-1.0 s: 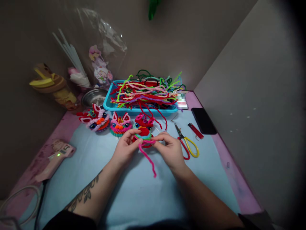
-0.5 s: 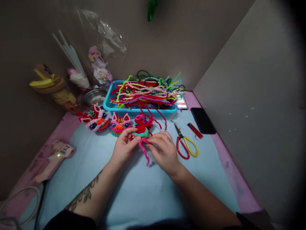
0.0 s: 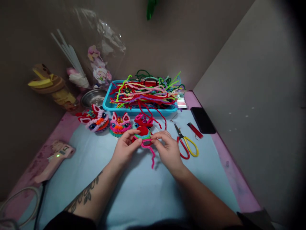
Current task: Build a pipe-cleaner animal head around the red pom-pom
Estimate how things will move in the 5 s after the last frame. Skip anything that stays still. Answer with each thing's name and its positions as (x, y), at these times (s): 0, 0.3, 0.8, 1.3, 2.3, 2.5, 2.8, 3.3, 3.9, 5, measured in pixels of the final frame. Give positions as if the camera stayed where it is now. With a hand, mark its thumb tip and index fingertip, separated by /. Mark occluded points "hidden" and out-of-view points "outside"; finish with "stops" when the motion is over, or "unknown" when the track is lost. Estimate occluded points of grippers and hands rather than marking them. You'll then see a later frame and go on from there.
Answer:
hot pink pipe cleaner: (150, 148) (161, 140) (159, 147) (162, 143) (157, 148) (159, 147) (157, 148) (158, 148) (161, 147) (170, 146)
right hand: (153, 139)/(151, 141) (152, 139)/(150, 141) (155, 138)/(152, 140) (155, 141)/(150, 139) (154, 137)/(151, 138) (153, 137)/(149, 138) (154, 137)/(152, 136) (152, 138)/(148, 135) (151, 137)/(149, 137) (157, 140)/(155, 139)

